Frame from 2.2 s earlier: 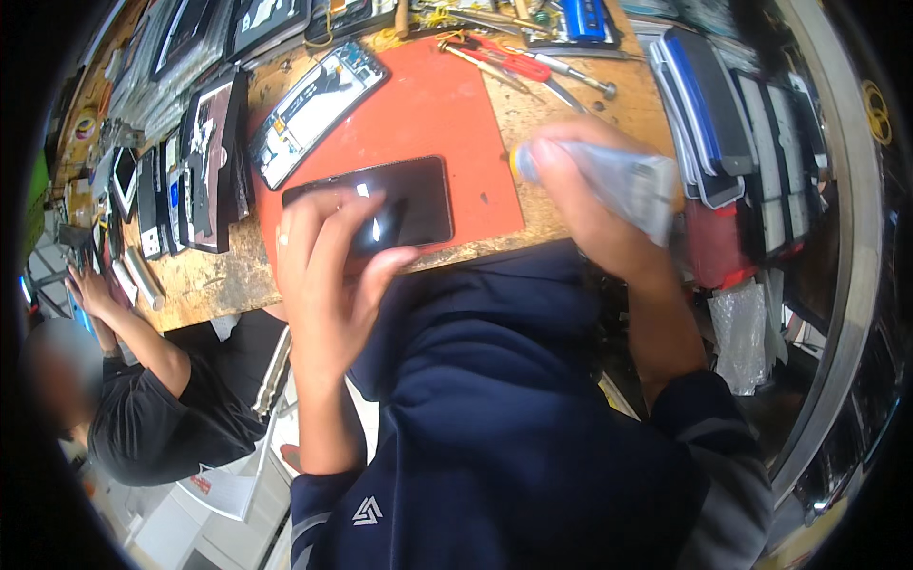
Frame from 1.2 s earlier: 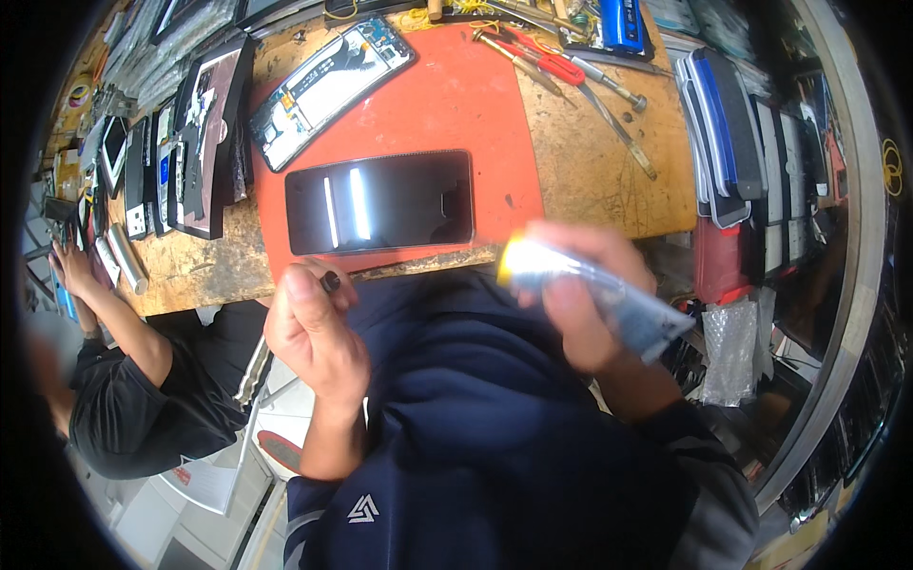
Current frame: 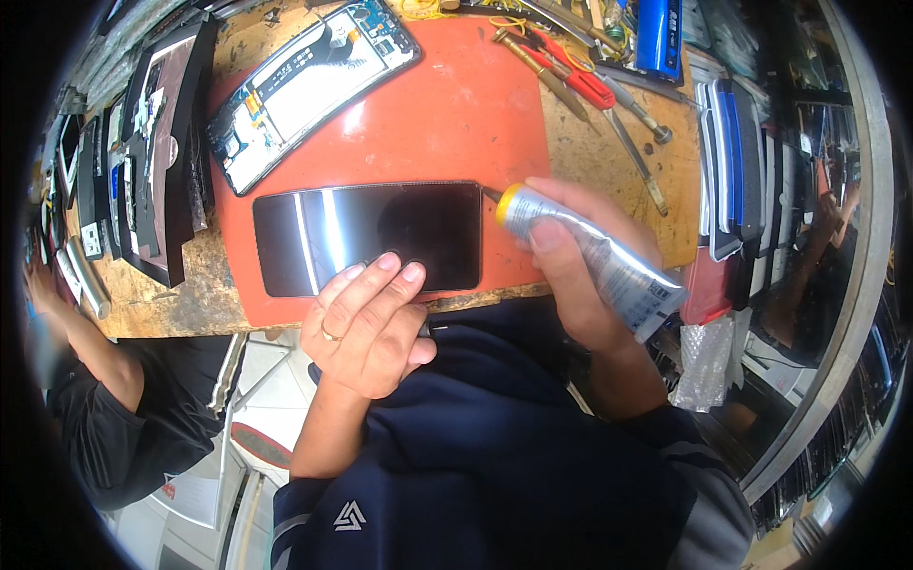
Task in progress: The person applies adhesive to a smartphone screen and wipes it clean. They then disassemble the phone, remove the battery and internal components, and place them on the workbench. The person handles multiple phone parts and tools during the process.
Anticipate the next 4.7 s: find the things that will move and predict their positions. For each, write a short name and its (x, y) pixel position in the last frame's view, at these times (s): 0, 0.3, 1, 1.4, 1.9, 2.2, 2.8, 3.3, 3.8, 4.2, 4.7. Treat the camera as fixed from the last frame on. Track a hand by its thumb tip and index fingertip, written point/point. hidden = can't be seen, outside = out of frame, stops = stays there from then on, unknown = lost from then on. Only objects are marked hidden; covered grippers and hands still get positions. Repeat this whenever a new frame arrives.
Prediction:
silver glue tube with yellow collar: (588, 256) (577, 278) (547, 329) (543, 351) (522, 375) (642, 324) (569, 283) (571, 293) (564, 297) (550, 314) (540, 309)
small black glue cap: (427, 329) (425, 325) (426, 316) (427, 312) (423, 307) (370, 310) (435, 316) (445, 333) (437, 329) (436, 320) (429, 308)
left hand: (442, 342)/(409, 313) (439, 333)/(409, 305) (438, 317)/(411, 296) (439, 313)/(412, 293) (435, 310)/(411, 285) (364, 309)/(356, 297) (404, 321)/(421, 292) (416, 340)/(433, 310) (410, 336)/(426, 308) (421, 309)/(424, 282) (411, 299)/(370, 231)
right hand: (536, 225)/(529, 183) (527, 243)/(530, 196) (512, 279)/(528, 242) (511, 303)/(527, 266) (495, 340)/(508, 297) (627, 310)/(606, 238) (574, 288)/(506, 261) (571, 306)/(508, 271) (556, 308)/(501, 270) (478, 334)/(479, 270) (478, 330)/(469, 268)

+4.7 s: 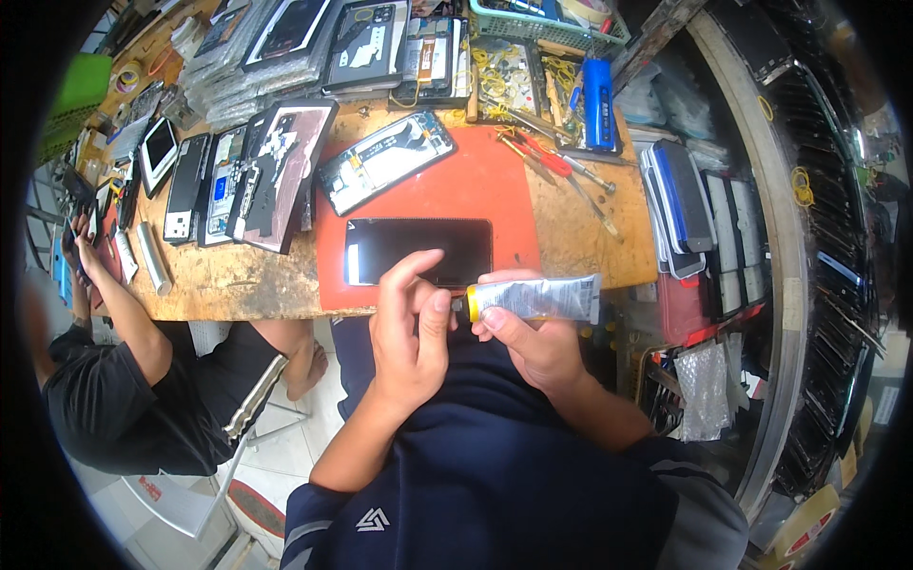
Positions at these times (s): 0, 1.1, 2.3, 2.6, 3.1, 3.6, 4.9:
small white wipe: hidden hidden (416, 262) (403, 257) (280, 174) (185, 67) (186, 71)
left hand: (445, 295)/(422, 250) (405, 270)/(393, 257) (402, 255)/(406, 249) (402, 265)/(389, 264) (312, 269)/(300, 256) (312, 263)/(298, 249) (313, 269)/(305, 258)
right hand: (490, 313)/(484, 277) outside (433, 255)/(435, 247) (403, 242)/(400, 236) (281, 174)/(279, 166) (181, 63)/(181, 61) (186, 66)/(188, 65)

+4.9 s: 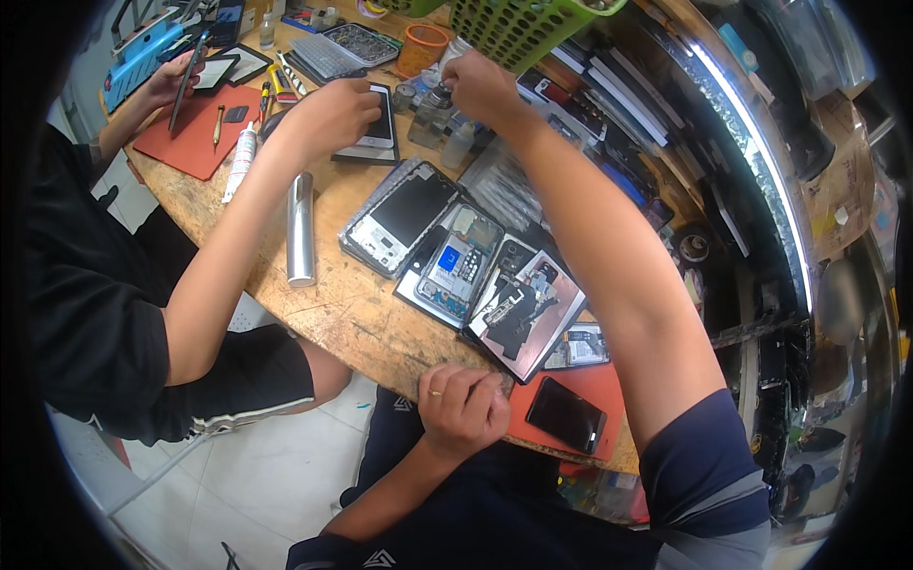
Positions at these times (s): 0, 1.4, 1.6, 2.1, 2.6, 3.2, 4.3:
small white wipe: (445, 83) (564, 393) (581, 403) (538, 376) (582, 405) (588, 419) (585, 475)
left hand: (490, 388)/(495, 378) (542, 455)/(563, 438) (545, 455)/(562, 440) (550, 455)/(562, 438) (548, 450)/(558, 439) (549, 449)/(557, 438) (541, 449)/(556, 438)
right hand: (452, 80)/(450, 79) (572, 396)/(572, 396) (584, 406)/(586, 406) (546, 380)/(545, 377) (589, 406)/(594, 407) (591, 421)/(595, 423) (578, 470)/(585, 469)

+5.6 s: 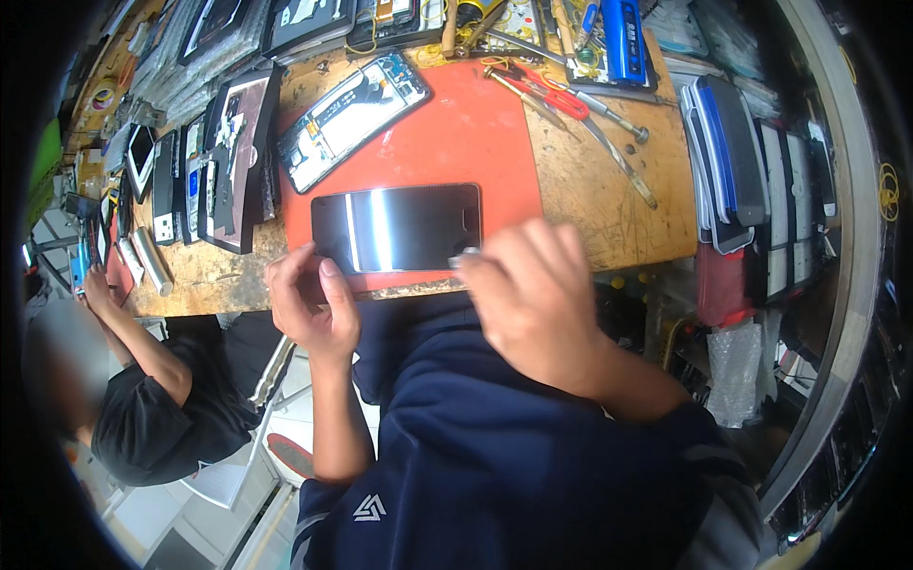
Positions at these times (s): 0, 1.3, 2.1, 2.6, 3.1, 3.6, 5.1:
black phone screen assembly: (397, 228) (397, 228) (397, 228) (397, 228) (397, 228) (399, 237) (318, 274)
small white wipe: (464, 258) (450, 245) (490, 328) hidden hidden hidden hidden
left hand: (328, 262)/(308, 243) (339, 261)/(320, 243) (340, 265)/(326, 245) (270, 296)/(293, 278) (508, 357)/(483, 287) (366, 275)/(318, 224) (331, 327)/(237, 204)
right hand: (477, 281)/(485, 277) (470, 262)/(467, 249) (496, 334)/(509, 325) (486, 218)/(502, 94) (480, 272)/(470, 166) (482, 279)/(459, 180) (426, 348)/(433, 224)

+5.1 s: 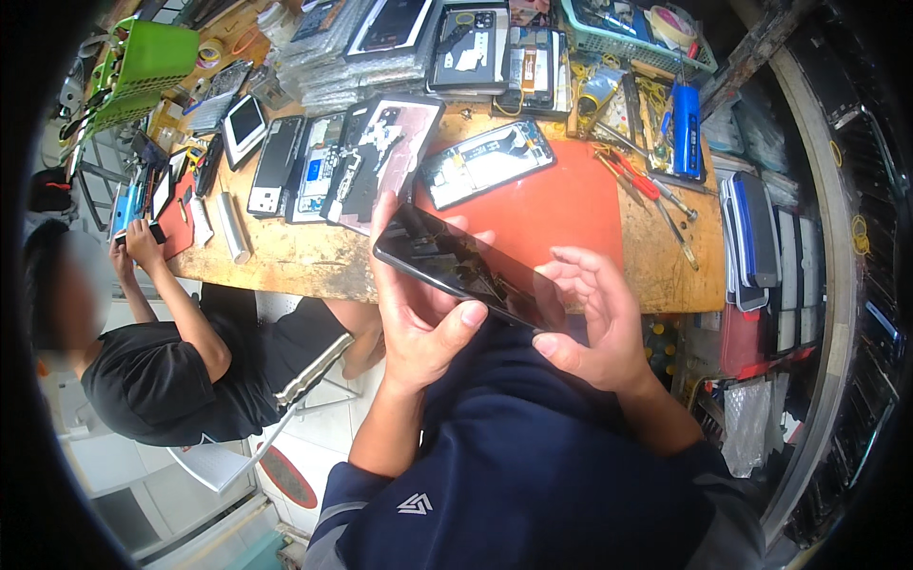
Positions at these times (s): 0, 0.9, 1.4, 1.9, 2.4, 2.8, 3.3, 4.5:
black phone screen assembly: (468, 268) (503, 268) (523, 268) (617, 250) (609, 231) (556, 210) stops
opened phone with blue circuit board: (486, 162) (486, 162) (486, 162) (490, 159) (484, 271) (481, 269) (472, 259) (464, 247)
left hand: (484, 306)/(389, 196) (479, 269)/(462, 222) (501, 271)/(489, 227) (490, 189)/(488, 116) (446, 293)/(511, 240) (433, 297)/(478, 248) (484, 336)/(480, 325) (465, 322)/(459, 312)
right hand: (531, 348)/(551, 254) (558, 314)/(538, 307) (570, 307)/(557, 293) (642, 260)/(631, 243) (634, 243)/(624, 223) (604, 232)/(609, 217) (690, 248)/(676, 263) (646, 227)/(651, 216)

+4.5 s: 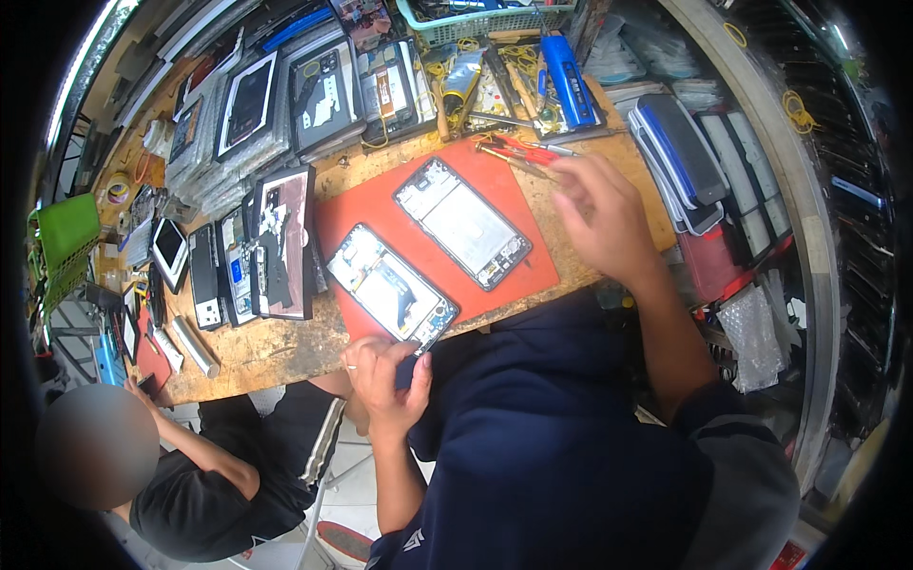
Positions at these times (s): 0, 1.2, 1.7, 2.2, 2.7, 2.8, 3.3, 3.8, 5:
slim brass-colored pry tool: (531, 167) (538, 206) (535, 273) (518, 279) (474, 301) (467, 304) (450, 316) (453, 308) (485, 285)
left hand: (422, 356)/(411, 350) (441, 347)/(423, 340) (440, 346)/(422, 341) (454, 348)/(439, 352) (455, 346)/(440, 350) (454, 345)/(439, 350) (455, 344)/(441, 349) (454, 343)/(439, 347) (452, 333)/(444, 337)
right hand: (558, 197)/(559, 184) (557, 198)/(548, 187) (526, 271)/(537, 245) (510, 275)/(511, 266) (470, 298)/(464, 289) (468, 305)/(460, 295) (477, 300)/(450, 305) (485, 298)/(457, 294) (467, 284)/(470, 271)

